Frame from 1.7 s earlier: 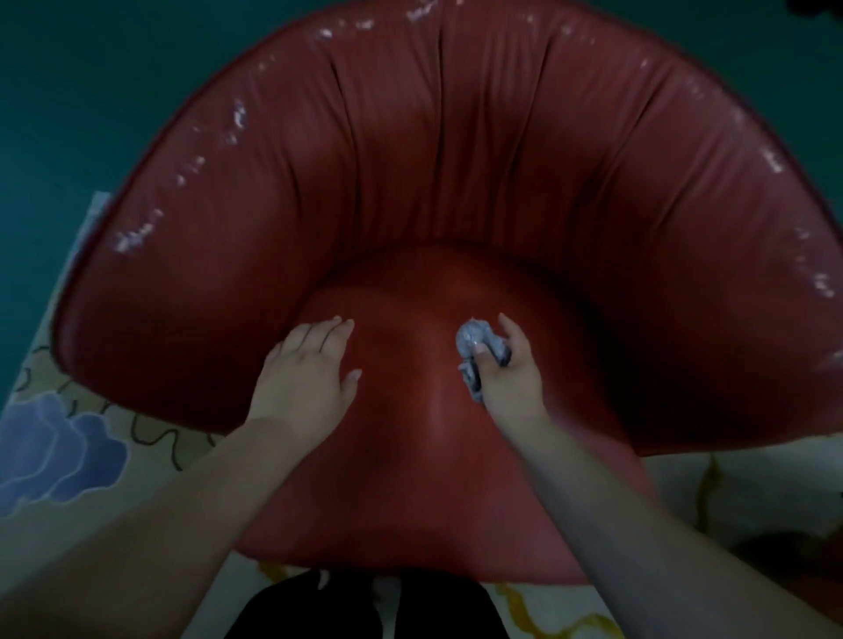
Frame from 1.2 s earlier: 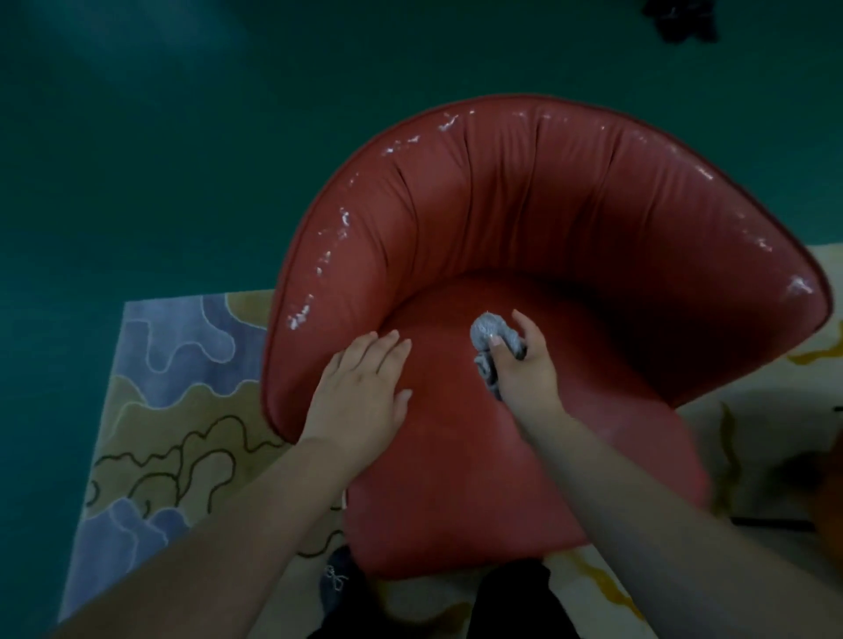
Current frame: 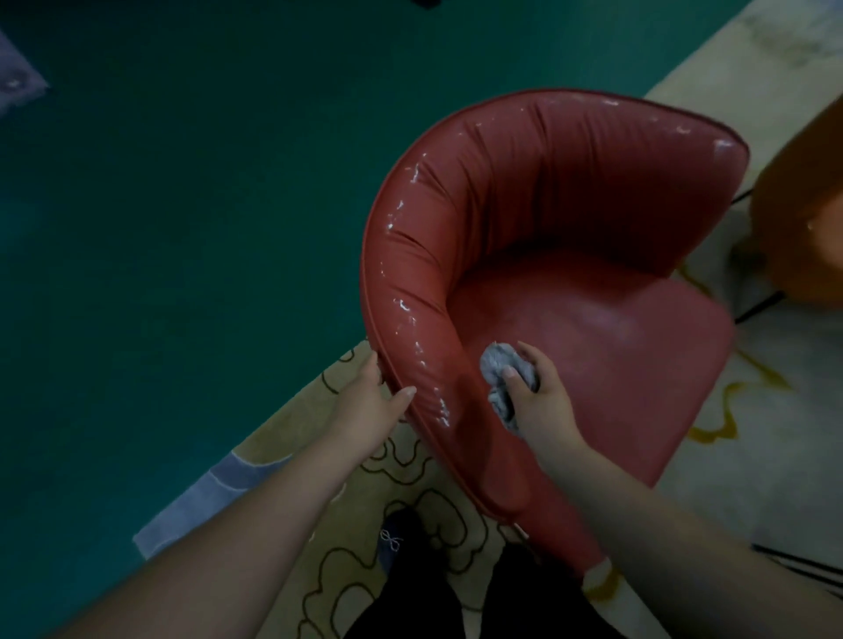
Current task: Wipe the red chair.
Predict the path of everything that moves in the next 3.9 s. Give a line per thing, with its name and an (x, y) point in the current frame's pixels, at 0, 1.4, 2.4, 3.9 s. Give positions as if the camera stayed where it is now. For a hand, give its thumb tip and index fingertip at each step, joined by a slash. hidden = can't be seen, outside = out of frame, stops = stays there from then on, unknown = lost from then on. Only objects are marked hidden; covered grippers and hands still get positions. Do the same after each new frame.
crumpled grey cloth: (504, 373) (422, 352) (393, 318) (393, 198)
left hand: (416, 384)/(391, 346) (405, 372)/(386, 318) (412, 371)/(377, 315) (389, 280)/(371, 221)
right hand: (506, 367)/(516, 341) (418, 354)/(413, 316) (404, 330)/(378, 305) (383, 194)/(398, 198)

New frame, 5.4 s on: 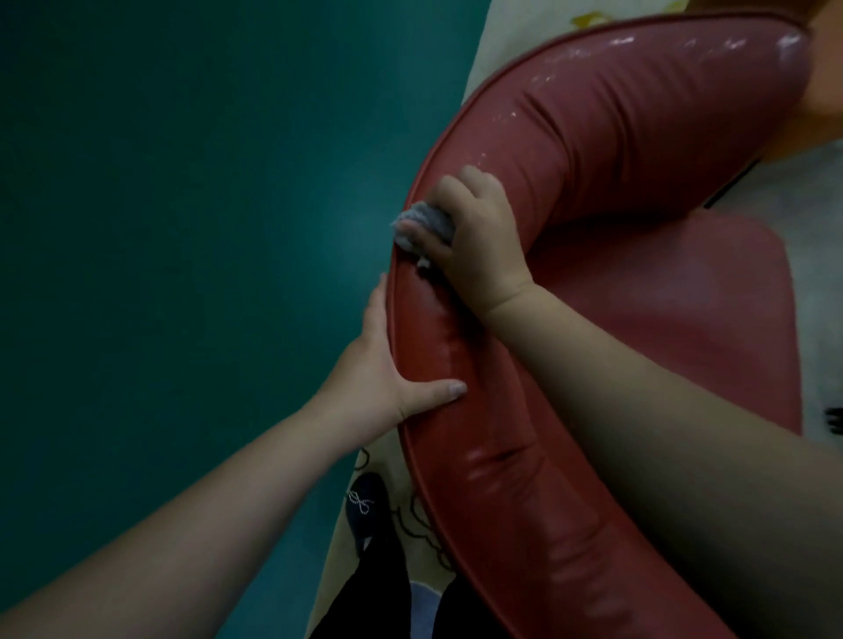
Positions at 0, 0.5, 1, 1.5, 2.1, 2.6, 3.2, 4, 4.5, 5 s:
crumpled grey cloth: (424, 228) (477, 206) (473, 204) (472, 172) (494, 138) (492, 189) (529, 221) (613, 117) (614, 47) (665, 51)
left hand: (469, 389)/(392, 269) (471, 315)/(403, 223) (477, 245)/(408, 198) (480, 249)/(404, 199) (486, 245)/(406, 195) (482, 246)/(405, 201) (476, 245)/(409, 212) (558, 111)/(521, 84) (557, 114)/(521, 81) (558, 111)/(526, 74)
right hand: (405, 219)/(441, 223) (459, 198)/(483, 201) (452, 214)/(472, 190) (465, 174)/(470, 151) (498, 132)/(504, 119) (487, 187)/(494, 176) (520, 213)/(532, 215) (625, 91)/(626, 105) (607, 38)/(621, 22) (648, 39)/(679, 29)

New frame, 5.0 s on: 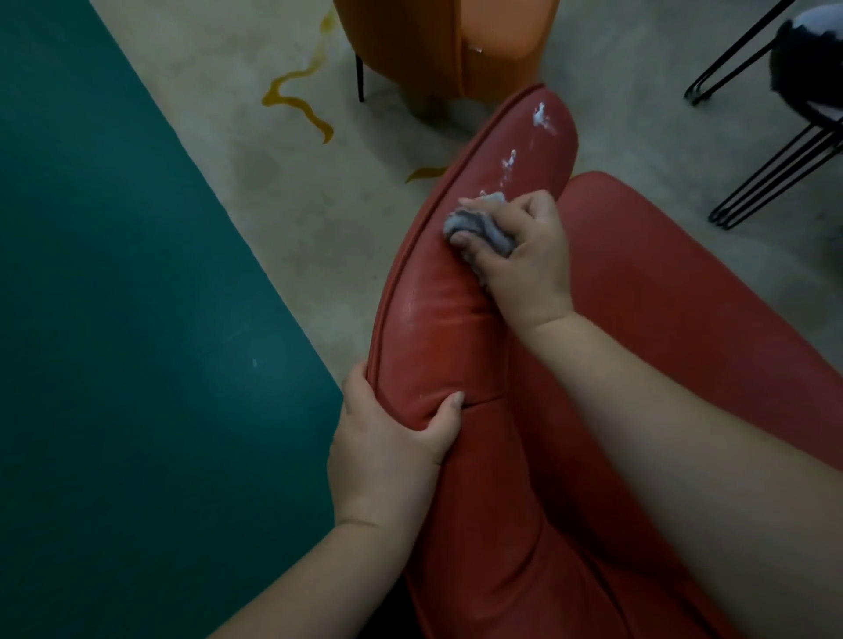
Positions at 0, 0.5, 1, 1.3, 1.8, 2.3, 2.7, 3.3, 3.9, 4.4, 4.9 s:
crumpled grey cloth: (477, 228) (507, 174) (513, 149) (492, 186) (543, 127) (527, 103) (542, 167) (522, 150) (496, 147) (492, 139) (512, 169)
left hand: (462, 394)/(377, 355) (485, 279)/(409, 214) (497, 262)/(447, 161) (496, 260)/(445, 166) (499, 260)/(443, 168) (500, 261)/(443, 167) (501, 261)/(444, 168) (498, 260)/(442, 165) (500, 257)/(438, 172) (493, 261)/(428, 175) (493, 262)/(430, 174)
right hand: (453, 232)/(467, 198) (491, 168)/(500, 140) (500, 141)/(513, 114) (475, 181)/(482, 154) (533, 116)/(539, 107) (512, 101)/(524, 71) (523, 151)/(531, 131) (516, 148)/(521, 112) (496, 162)/(487, 123) (492, 154)/(481, 115) (508, 180)/(510, 135)

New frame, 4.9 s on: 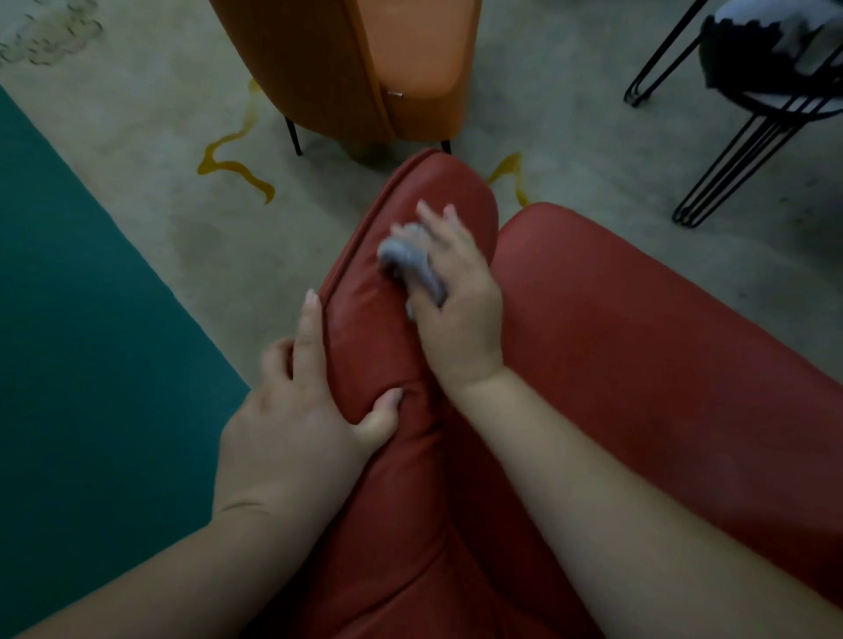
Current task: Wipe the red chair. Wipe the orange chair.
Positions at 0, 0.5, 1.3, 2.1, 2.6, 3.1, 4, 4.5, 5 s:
crumpled grey cloth: (412, 262) (444, 381) (531, 499) (201, 598) outside (94, 41) outside outside outside
left hand: (401, 391)/(305, 293) (397, 397)/(307, 298) (402, 390)/(310, 291) outside outside outside outside outside outside
right hand: (412, 274)/(401, 225) (434, 378)/(432, 332) (510, 509)/(503, 486) (190, 574)/(169, 565) outside (88, 31)/(75, 3) outside outside outside

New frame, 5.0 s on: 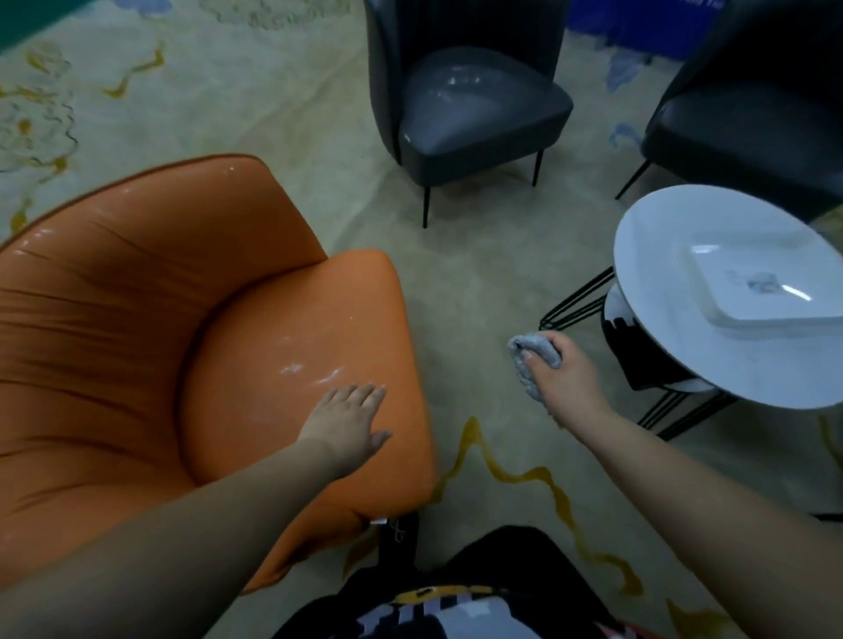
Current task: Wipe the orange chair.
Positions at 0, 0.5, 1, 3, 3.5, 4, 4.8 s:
crumpled grey cloth: (532, 356) (528, 243) (400, 232) (215, 413) (226, 403) (237, 393) (295, 368)
left hand: (392, 424)/(384, 376) (413, 356)/(383, 333) (360, 357)/(323, 348) unknown
right hand: (527, 349)/(521, 346) (518, 244)/(514, 240) (395, 234)/(389, 233) (221, 404)/(196, 412) unknown

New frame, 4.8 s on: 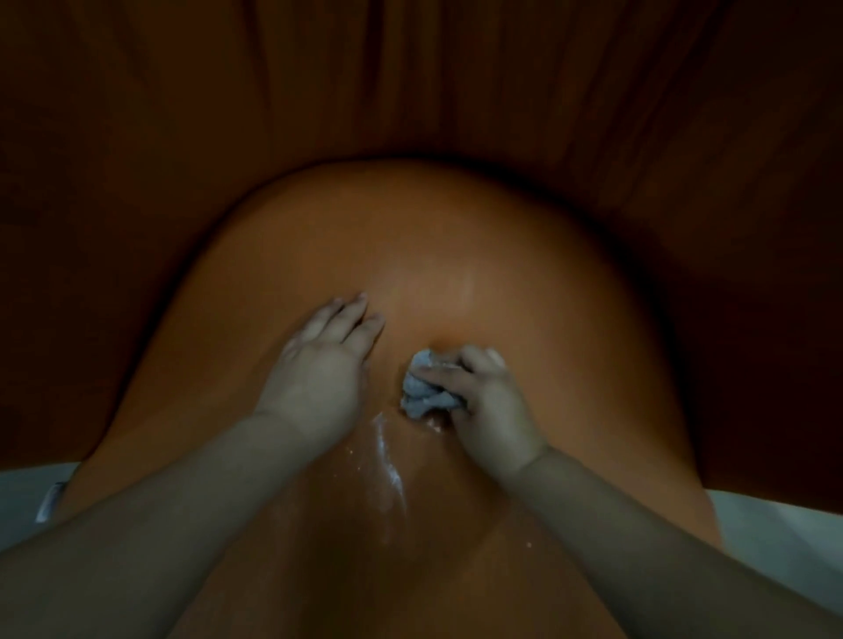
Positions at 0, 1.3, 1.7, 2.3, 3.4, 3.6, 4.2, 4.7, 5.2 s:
crumpled grey cloth: (427, 385) (540, 378) (499, 405) (431, 450) (336, 447) (331, 369) (228, 414) (272, 480) (302, 504)
left hand: (362, 352)/(379, 301) (385, 369)/(410, 316) unknown
right hand: (454, 400)/(415, 372) (567, 409)/(543, 358) unknown

